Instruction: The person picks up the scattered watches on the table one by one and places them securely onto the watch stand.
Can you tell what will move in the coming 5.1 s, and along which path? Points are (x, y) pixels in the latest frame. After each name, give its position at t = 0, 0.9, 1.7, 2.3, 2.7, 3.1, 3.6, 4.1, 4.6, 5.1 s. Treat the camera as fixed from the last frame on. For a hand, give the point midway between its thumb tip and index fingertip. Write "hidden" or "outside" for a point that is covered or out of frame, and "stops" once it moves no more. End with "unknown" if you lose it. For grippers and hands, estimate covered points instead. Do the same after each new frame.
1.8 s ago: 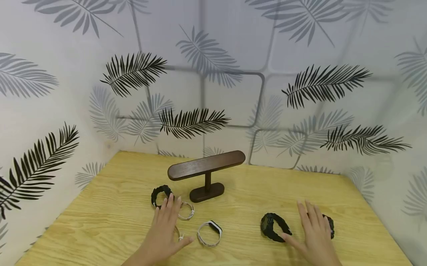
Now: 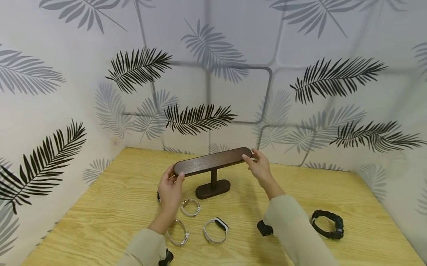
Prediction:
dark wooden watch stand: (213, 166) (216, 167) (227, 169) (240, 172) (248, 177) (252, 181) stops
black digital sports watch: (161, 196) (161, 196) (161, 196) (161, 196) (161, 196) (161, 196) (161, 196) (161, 196) (161, 196) (171, 193)
left hand: (182, 166) (184, 163) (194, 161) (206, 162) (213, 165) (216, 168) (217, 169) (201, 167) (178, 177) (177, 184)
right hand: (247, 150) (250, 155) (262, 161) (276, 167) (285, 172) (290, 176) (291, 178) (288, 172) (276, 177) (274, 178)

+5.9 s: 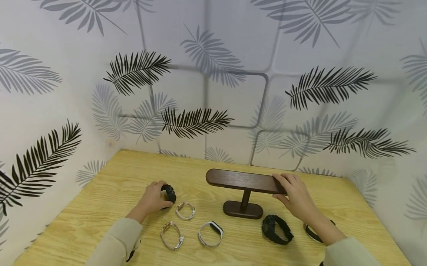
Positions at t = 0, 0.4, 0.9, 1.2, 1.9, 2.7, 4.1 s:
black digital sports watch: (167, 196) (170, 190) (183, 183) (188, 180) (201, 178) (216, 177) (236, 179)
left hand: (174, 188) (176, 185) (186, 180) (191, 177) (203, 175) (218, 174) (235, 177)

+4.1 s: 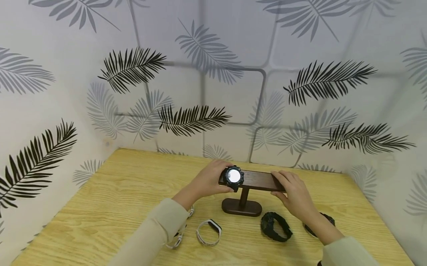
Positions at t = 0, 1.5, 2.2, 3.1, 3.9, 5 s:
small white and rose-gold watch: (189, 212) (189, 212) (189, 212) (183, 209) (185, 203) (186, 182)
left hand: (233, 175) (229, 170) (198, 181) (187, 201) (188, 199) (195, 182)

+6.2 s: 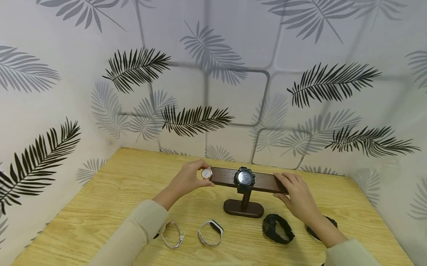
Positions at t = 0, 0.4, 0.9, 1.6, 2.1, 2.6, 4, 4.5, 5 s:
small white and rose-gold watch: (207, 174) (211, 174) (215, 175) (220, 175) (227, 176) stops
black digital sports watch: (278, 228) (278, 228) (278, 228) (278, 228) (278, 228) (278, 228) (276, 227) (279, 221) (295, 216)
left hand: (214, 174) (217, 174) (220, 175) (224, 174) (230, 176) (230, 175) (225, 174) stops
right hand: (270, 180) (271, 180) (270, 180) (270, 180) (271, 181) (271, 180) (266, 219) (272, 212) (286, 209)

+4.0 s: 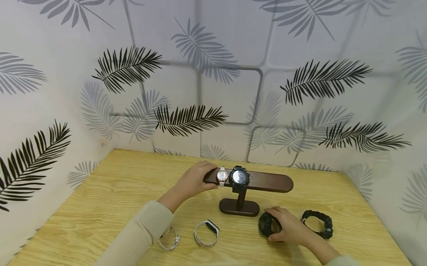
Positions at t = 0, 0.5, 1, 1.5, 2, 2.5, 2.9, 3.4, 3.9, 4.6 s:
black digital sports watch: (271, 225) (274, 219) (289, 213) (301, 204) (300, 192) (286, 186) (276, 184) (266, 182) (259, 181) (258, 180)
right hand: (262, 217) (267, 211) (281, 206) (291, 197) (293, 187) (279, 182) (271, 180) (262, 179) (257, 178) (255, 177)

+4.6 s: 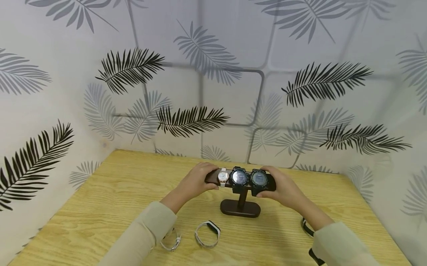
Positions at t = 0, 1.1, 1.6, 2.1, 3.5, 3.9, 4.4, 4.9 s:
fitness band with white strap: (207, 233) (207, 233) (207, 233) (208, 234) (252, 217) (272, 217) (293, 204) (294, 190)
right hand: (256, 178) (227, 215) (214, 224) (209, 225) (249, 211) (268, 210) (288, 198) (286, 185)

